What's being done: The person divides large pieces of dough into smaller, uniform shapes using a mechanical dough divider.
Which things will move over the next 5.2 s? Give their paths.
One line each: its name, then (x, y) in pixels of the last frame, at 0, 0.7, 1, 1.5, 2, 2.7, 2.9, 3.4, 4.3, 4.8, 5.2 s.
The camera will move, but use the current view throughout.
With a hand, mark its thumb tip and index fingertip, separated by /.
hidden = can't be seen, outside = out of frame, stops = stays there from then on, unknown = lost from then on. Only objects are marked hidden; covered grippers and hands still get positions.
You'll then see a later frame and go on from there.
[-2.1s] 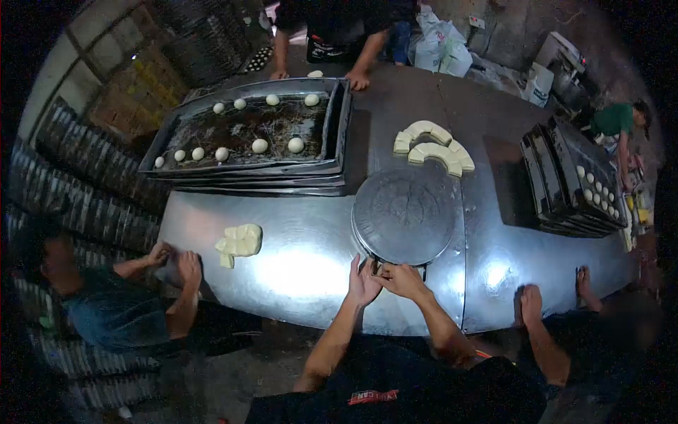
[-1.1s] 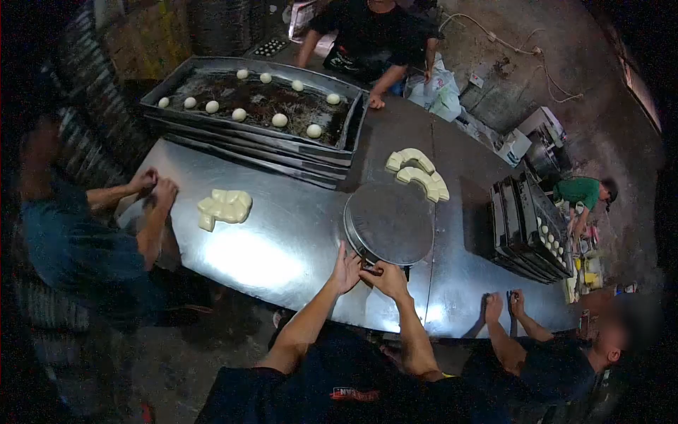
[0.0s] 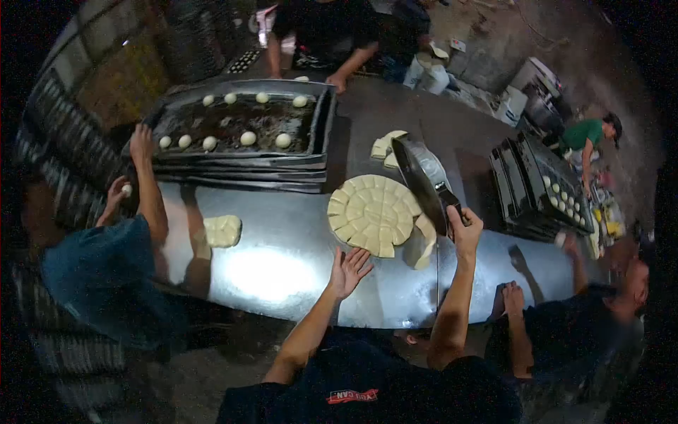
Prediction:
round metal pan with handle: (424, 182) (508, 201) (514, 279) outside outside (553, 413) (580, 383) (593, 324) (577, 271) (573, 274) (571, 275)
short strip of dough pieces: (426, 242) (433, 238) (436, 235) (450, 274) hidden hidden hidden hidden hidden hidden hidden
left hand: (337, 246)/(360, 247) (427, 276)/(422, 267) (434, 263)/(432, 249) (420, 379)/(423, 374) outside (552, 385)/(544, 387) (572, 364)/(566, 367) (587, 327)/(585, 320) (582, 278)/(575, 277) (584, 279)/(577, 281) (583, 281)/(575, 285)
right hand: (449, 207)/(449, 217) (527, 246)/(517, 260) (535, 340)/(522, 349) outside outside outside (576, 418)/(573, 416) (596, 343)/(592, 344) (609, 261)/(607, 261) (610, 246)/(610, 243) (616, 248)/(616, 247)

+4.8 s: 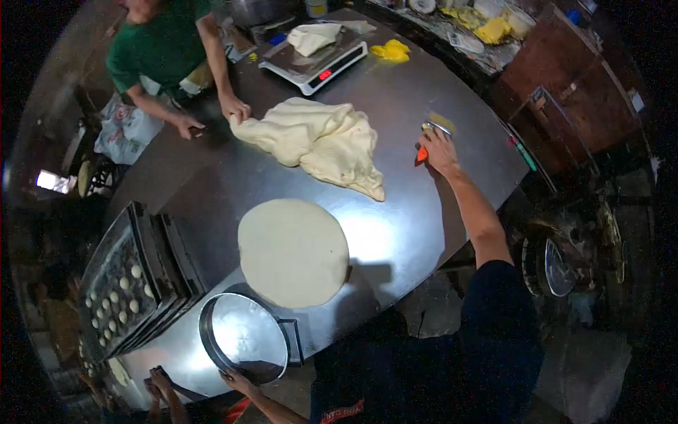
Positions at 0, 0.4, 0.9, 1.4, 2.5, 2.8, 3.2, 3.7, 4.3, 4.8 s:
pastry brush with orange-tipped handle: (433, 136) (484, 137) (377, 122) (390, 111) (239, 336) (245, 350) (220, 354) (251, 366) (237, 276) (462, 146)
left hand: (224, 368)/(219, 368) (225, 371)/(221, 373) (229, 375)/(226, 373) (233, 381)/(232, 378) (223, 377)/(220, 374) (220, 380)/(214, 376) (221, 378)/(218, 372) (220, 378)/(215, 374) (219, 382)/(215, 375) (194, 321)/(185, 315)
right hand: (430, 144)/(425, 139) (472, 125)/(473, 121) (390, 121)/(388, 109) (383, 116)/(383, 105) (250, 340)/(240, 339) (246, 349)/(246, 347) (217, 355)/(217, 349) (245, 369)/(247, 363) (242, 274)/(244, 267) (454, 144)/(458, 139)

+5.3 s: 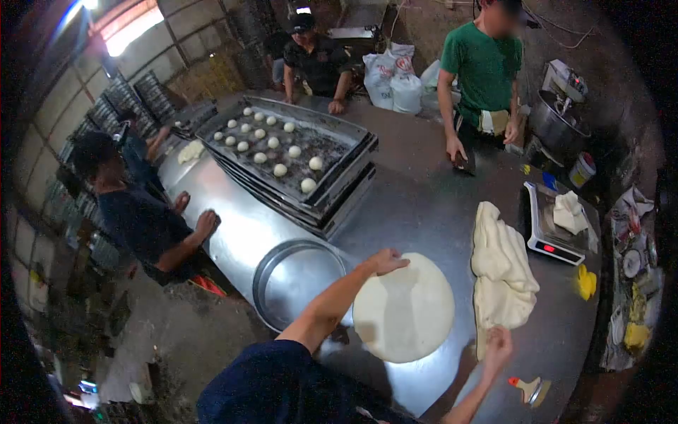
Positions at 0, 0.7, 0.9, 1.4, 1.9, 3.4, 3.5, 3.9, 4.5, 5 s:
large flat dough disc: (404, 307) (384, 319) (334, 308) (211, 269) (282, 294) (294, 296) (294, 292) (295, 291) (298, 286) (295, 284)
left hand: (410, 262)/(399, 255) (357, 306)/(373, 285) (301, 287)/(319, 260) (207, 263)/(218, 234) (273, 268)/(274, 256) (287, 285)/(278, 264) (287, 277)/(280, 257) (288, 274)/(283, 258) (285, 274)/(279, 258) (292, 278)/(283, 258)
right hand: (497, 337)/(500, 326) (408, 333)/(419, 316) (370, 327)/(390, 302) (262, 283)/(278, 260) (310, 279)/(321, 270) (270, 273)/(282, 259) (276, 259)/(287, 249) (302, 265)/(314, 253) (319, 271)/(332, 258) (287, 258)/(301, 246)

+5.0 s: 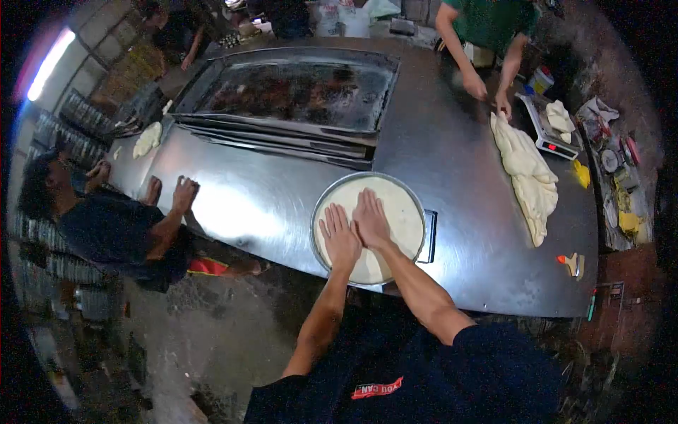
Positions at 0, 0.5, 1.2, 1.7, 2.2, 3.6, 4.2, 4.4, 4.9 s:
round metal pan with handle: (369, 228) (369, 226) (371, 224) (371, 223) (379, 226) (507, 389) (537, 382) stops
large flat dough disc: (369, 228) (369, 226) (371, 225) (372, 224) (385, 226) (509, 394) hidden hidden hidden
left hand: (355, 225)/(338, 206) (372, 227)/(344, 209) (374, 226)/(359, 202) (372, 225)/(356, 205) (418, 299)/(419, 279) (525, 377)/(516, 372) (605, 382)/(610, 372) (604, 383)/(608, 372) unknown
right hand: (349, 202)/(355, 185) (390, 213)/(404, 196) (380, 210)/(391, 195) (443, 206)/(446, 201) (438, 217)/(433, 207) (472, 415)/(470, 412) outside unknown

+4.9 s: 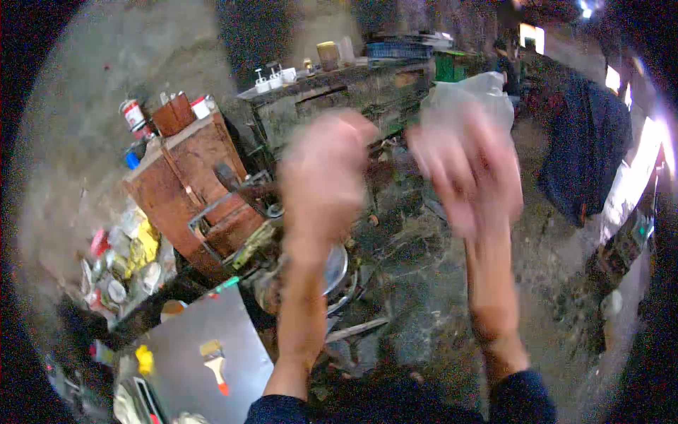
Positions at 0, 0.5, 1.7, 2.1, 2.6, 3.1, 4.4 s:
round metal pan with handle: (331, 289) (331, 289) (331, 289) (331, 289) (331, 289) (331, 289) (397, 329)
long dark metal dough divider lever: (270, 191) (397, 299) (356, 289) (360, 293) (348, 281) (226, 126) (215, 138)
left hand: (361, 146)/(362, 148) (462, 324)/(451, 332) (438, 316)/(431, 321) (437, 319)/(425, 329) (427, 319)/(420, 322) (226, 67)/(200, 75) (357, 309)/(369, 313)
right hand: (477, 129)/(466, 158) (506, 366)/(506, 362) (442, 357)/(449, 347) (434, 346)/(441, 339) (427, 340)/(431, 331) (541, 298)/(537, 307) (454, 331)/(445, 340)

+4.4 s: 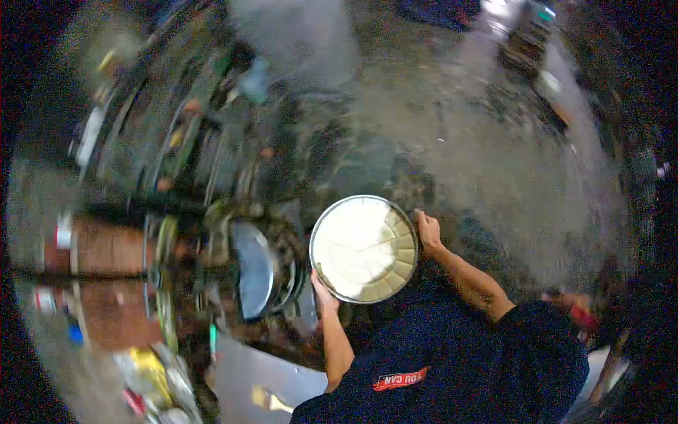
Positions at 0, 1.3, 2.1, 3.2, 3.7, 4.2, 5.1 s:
round metal pan with handle: (363, 249) (363, 221) (327, 278) (279, 306) (480, 407) (502, 390) (499, 383)
large flat dough disc: (363, 249) (347, 226) (308, 292) (257, 281) hidden hidden hidden
left hand: (313, 269)/(327, 259) (328, 171)/(350, 181) (294, 234)/(317, 235) (289, 246)/(314, 268) (497, 372)/(480, 385) (505, 354)/(495, 370) (503, 352)/(494, 367)
right hand: (417, 211)/(416, 222) (386, 315)/(367, 314) (332, 372)/(320, 367) (233, 287)/(237, 293) (479, 376)/(471, 385) (494, 362)/(489, 368) (490, 356)/(484, 362)

